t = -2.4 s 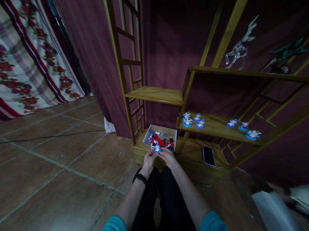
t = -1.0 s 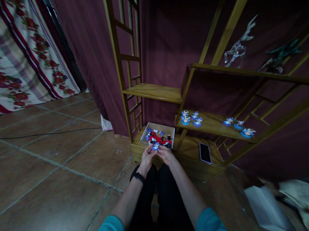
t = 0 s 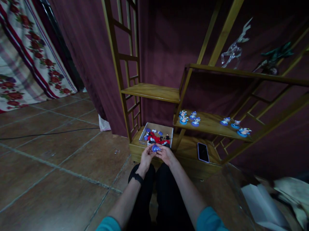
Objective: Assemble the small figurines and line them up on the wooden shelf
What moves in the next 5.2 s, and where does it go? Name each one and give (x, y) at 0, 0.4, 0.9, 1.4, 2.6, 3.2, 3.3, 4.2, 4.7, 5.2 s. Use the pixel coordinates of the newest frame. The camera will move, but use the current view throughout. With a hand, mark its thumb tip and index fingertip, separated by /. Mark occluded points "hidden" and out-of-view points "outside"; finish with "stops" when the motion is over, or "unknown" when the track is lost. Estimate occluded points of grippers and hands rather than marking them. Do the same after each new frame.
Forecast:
left hand: (157, 153)/(155, 145) (156, 152)/(154, 145) (152, 148)/(154, 148) (154, 149)/(156, 148) (154, 150)/(153, 147) (154, 153)/(150, 146) (154, 154)/(150, 146) (154, 151)/(153, 146) stops

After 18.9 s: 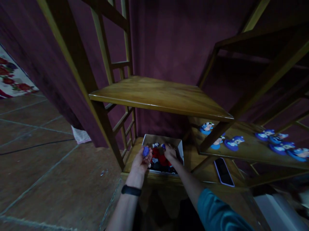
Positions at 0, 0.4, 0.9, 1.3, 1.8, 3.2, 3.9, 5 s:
round purple figurine base: (146, 151) (146, 152) (159, 153) stops
small white and purple duck figure: (164, 147) (164, 144) (171, 152) (167, 150) (164, 151) stops
left hand: (145, 148)/(147, 148) (148, 151)/(148, 148) (157, 151)/(158, 151) (156, 149)/(158, 149) (158, 150)/(158, 151) (159, 150)/(158, 151) stops
right hand: (166, 151)/(164, 145) (166, 145)/(164, 143) (174, 152)/(172, 149) (170, 150)/(169, 147) (166, 152)/(166, 148) (166, 153)/(166, 148) (165, 153)/(165, 150) (166, 154)/(162, 151)

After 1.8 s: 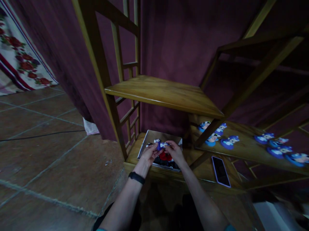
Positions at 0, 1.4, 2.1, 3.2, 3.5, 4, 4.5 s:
left hand: (158, 144)/(158, 145) (159, 144)/(158, 145) (161, 145)/(160, 145) (159, 146)/(158, 147) (161, 146)/(159, 147) (161, 147)/(158, 148) (161, 149)/(160, 148)

